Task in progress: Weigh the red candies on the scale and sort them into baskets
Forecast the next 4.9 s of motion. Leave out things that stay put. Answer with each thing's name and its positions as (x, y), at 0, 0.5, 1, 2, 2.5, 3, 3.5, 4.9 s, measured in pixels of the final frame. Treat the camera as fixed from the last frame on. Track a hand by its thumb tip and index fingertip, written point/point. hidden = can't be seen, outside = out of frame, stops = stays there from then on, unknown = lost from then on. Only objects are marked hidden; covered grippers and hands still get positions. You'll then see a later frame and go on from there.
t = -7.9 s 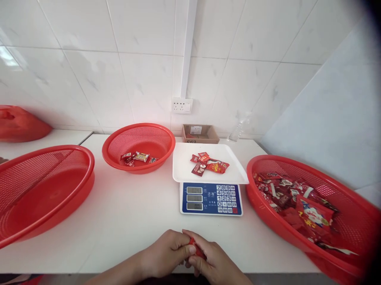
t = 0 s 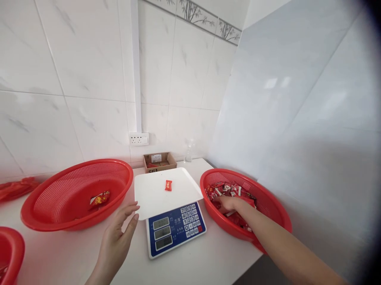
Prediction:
red and white candy packet: hidden (222, 184) (211, 172) (168, 183) (172, 189) stops
red and yellow snack packet: hidden hidden hidden hidden hidden (242, 200) (167, 192) (157, 191)
left hand: (137, 215)/(138, 207) (137, 218)/(139, 212) (142, 221)/(146, 218) (139, 230)/(143, 225) (124, 244)/(124, 233) (132, 244)/(133, 234) (130, 245)/(134, 239) (133, 253)/(134, 241)

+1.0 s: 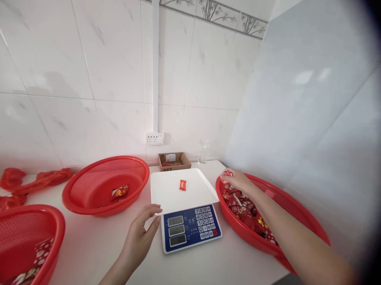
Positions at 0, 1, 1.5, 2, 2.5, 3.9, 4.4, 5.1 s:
red and white candy packet: (227, 174) (182, 183) (186, 189) stops
red and yellow snack packet: hidden hidden hidden (264, 208) (181, 191) (171, 189) stops
left hand: (158, 216)/(162, 213) (156, 224)/(159, 220) (142, 235)/(142, 225) (149, 236)/(149, 227) (148, 237)/(151, 232) (150, 245)/(150, 234) unknown
right hand: (221, 176)/(222, 177) (174, 194)/(174, 192) (225, 177)/(222, 171) (264, 201)/(256, 198) (186, 182)/(183, 177) (253, 217)/(252, 218) (233, 208)/(231, 207) unknown

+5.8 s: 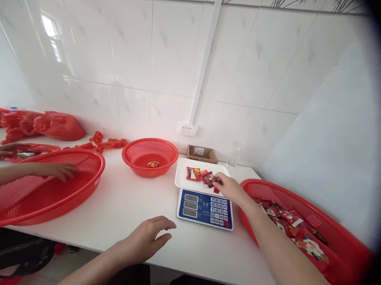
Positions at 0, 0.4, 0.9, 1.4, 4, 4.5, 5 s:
red plastic basket: (150, 156) (150, 156) (150, 156) (150, 156) (123, 218) (77, 209) (89, 160)
dark red candy packet: (209, 180) (192, 183) stops
left hand: (169, 234)/(178, 229) (157, 226)/(165, 221) (159, 229)/(167, 225) (166, 212)/(173, 208) (104, 180)/(97, 176) (111, 167)/(123, 164) (139, 174)/(143, 170)
right hand: (215, 182)/(213, 181) (202, 174)/(200, 174) (212, 197)/(213, 193) (213, 231)/(211, 230) unknown

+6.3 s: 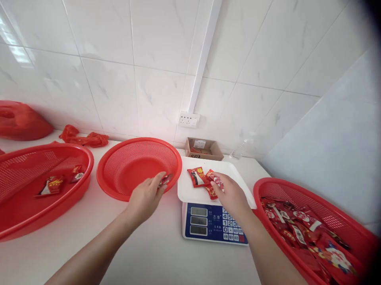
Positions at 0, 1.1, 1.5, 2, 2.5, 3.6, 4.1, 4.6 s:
red and white candy packet: (217, 181) (207, 163) (130, 174) stops
red and yellow snack packet: (198, 177) (198, 177) (193, 175) (179, 158) (143, 178) stops
dark red candy packet: (166, 180) (143, 185) hidden hidden hidden hidden hidden hidden
small orange-red candy: (210, 173) hidden hidden hidden (209, 174) (140, 162) stops
left hand: (166, 187)/(166, 176) (154, 195)/(157, 189) (153, 195)/(156, 190) (154, 196)/(157, 190) (153, 194)/(156, 189) (149, 185)/(152, 180) (168, 199)/(172, 185) (174, 206)/(179, 194)
right hand: (213, 182)/(210, 175) (204, 166)/(203, 158) (191, 178)/(190, 169) (184, 158)/(183, 148) (211, 188)/(203, 183) (222, 164)/(223, 150) (280, 235)/(272, 222) (265, 214)/(268, 200)

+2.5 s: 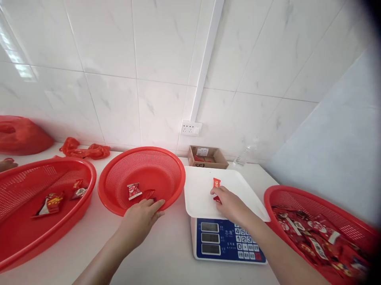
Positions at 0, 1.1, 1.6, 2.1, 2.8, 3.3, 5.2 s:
small orange-red candy: (217, 184) (144, 173) stops
small orange-red candy: hidden hidden hidden hidden hidden (214, 182) (198, 190)
dark red candy packet: hidden hidden hidden hidden (305, 198) (224, 183) (225, 195)
left hand: (161, 210)/(163, 203) (155, 199)/(158, 193) (177, 214)/(180, 199) (184, 222)/(188, 208) (195, 225)/(195, 213) (217, 184)/(220, 178) unknown
right hand: (220, 200)/(211, 194) (231, 174)/(231, 160) (301, 252)/(288, 236) (279, 227)/(280, 210) (305, 204)/(296, 198) (220, 187)/(215, 180) unknown

